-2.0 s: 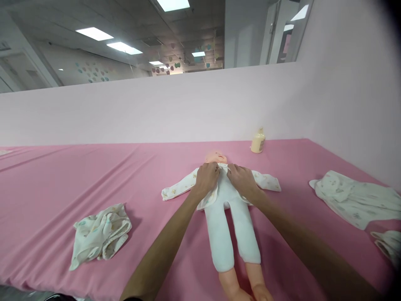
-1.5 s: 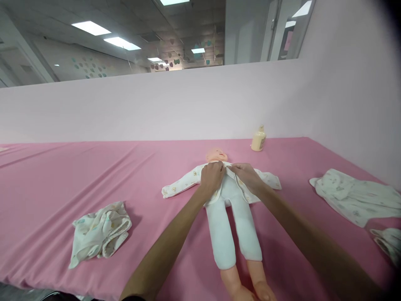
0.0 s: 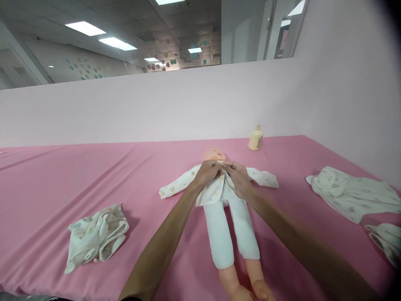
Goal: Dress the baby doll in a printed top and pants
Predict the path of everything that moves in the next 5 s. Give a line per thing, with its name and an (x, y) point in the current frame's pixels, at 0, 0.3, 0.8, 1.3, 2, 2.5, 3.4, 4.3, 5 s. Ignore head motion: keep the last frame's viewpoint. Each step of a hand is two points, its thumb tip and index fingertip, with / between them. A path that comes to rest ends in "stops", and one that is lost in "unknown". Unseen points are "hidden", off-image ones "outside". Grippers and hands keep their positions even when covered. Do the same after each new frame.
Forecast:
left hand: (221, 168)/(221, 173) (219, 169)/(220, 172) (219, 169)/(219, 175) (218, 167)/(218, 173) (218, 167)/(215, 171) (218, 168)/(215, 172) (219, 173)/(215, 173) (215, 184)/(214, 185) (209, 174)/(212, 171)
right hand: (222, 164)/(221, 164) (221, 165)/(220, 164) (222, 167)/(222, 164) (221, 168)/(220, 166) (222, 168)/(219, 168) (223, 169)/(220, 169) (223, 177)/(224, 171) (235, 181)/(233, 183) (227, 174)/(225, 179)

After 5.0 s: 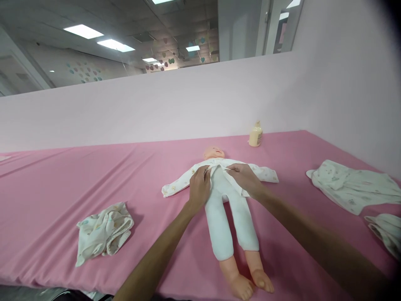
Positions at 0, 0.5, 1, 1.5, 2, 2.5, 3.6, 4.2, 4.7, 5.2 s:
printed baby top: (219, 171) (221, 172) (221, 173) (221, 175) (219, 178) (217, 176) (222, 180) stops
left hand: (209, 170)/(211, 168) (218, 175)/(221, 176) (217, 176)/(221, 171) (217, 175)/(220, 180) (216, 177)/(222, 175) (217, 172)/(219, 178) (204, 175)/(200, 185) (206, 174)/(203, 186) (203, 192)/(205, 187) (200, 204)/(202, 194)
right hand: (227, 170)/(224, 175) (225, 172)/(224, 179) (224, 174)/(230, 182) (223, 174)/(221, 177) (220, 175)/(218, 175) (221, 178)/(215, 175) (242, 173)/(242, 181) (239, 176)/(240, 184) (245, 185)/(244, 184) (248, 205)/(242, 192)

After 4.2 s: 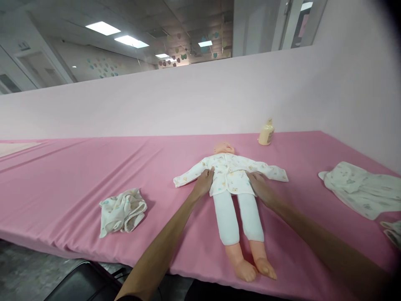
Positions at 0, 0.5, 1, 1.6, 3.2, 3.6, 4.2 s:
printed baby top: (229, 174) (229, 173) (229, 173) (230, 166) (229, 162) stops
printed baby pants: (123, 212) (123, 212) (123, 212) (123, 212) hidden hidden (175, 222)
left hand: (215, 166)/(212, 178) (213, 183)/(214, 179) (208, 194)/(210, 186) (204, 169)/(204, 174) unknown
right hand: (248, 171)/(248, 179) (253, 180)/(252, 180) (255, 200)/(249, 187) (257, 174)/(260, 182) (371, 237)/(373, 231) (372, 239)/(376, 234) (350, 236)/(350, 229)

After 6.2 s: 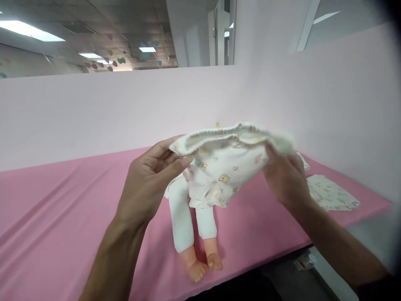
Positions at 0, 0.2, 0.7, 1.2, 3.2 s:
printed baby pants: (222, 163) (225, 159) (205, 183) (190, 208) (194, 193)
left hand: (190, 159)/(187, 144) (177, 133)/(174, 147) (169, 141)/(170, 150) (191, 166)/(192, 172) (254, 219)/(254, 218)
right hand: (266, 148)/(252, 153) (274, 110)/(258, 120) (254, 129)/(254, 133) (234, 161)/(235, 142) (247, 204)/(239, 210)

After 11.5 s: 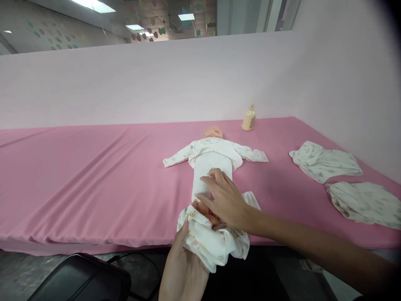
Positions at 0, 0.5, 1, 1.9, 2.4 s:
printed baby pants: (216, 238) (223, 213) (223, 210) (211, 216) (205, 212)
left hand: (184, 221)/(202, 210) (190, 218)/(207, 208) (196, 221)/(209, 205) (207, 224)/(203, 202) (194, 244)/(203, 226)
right hand: (200, 195)/(201, 189) (197, 256)/(190, 221) (205, 241)/(189, 222) (214, 228)/(194, 209) (215, 213)/(199, 204)

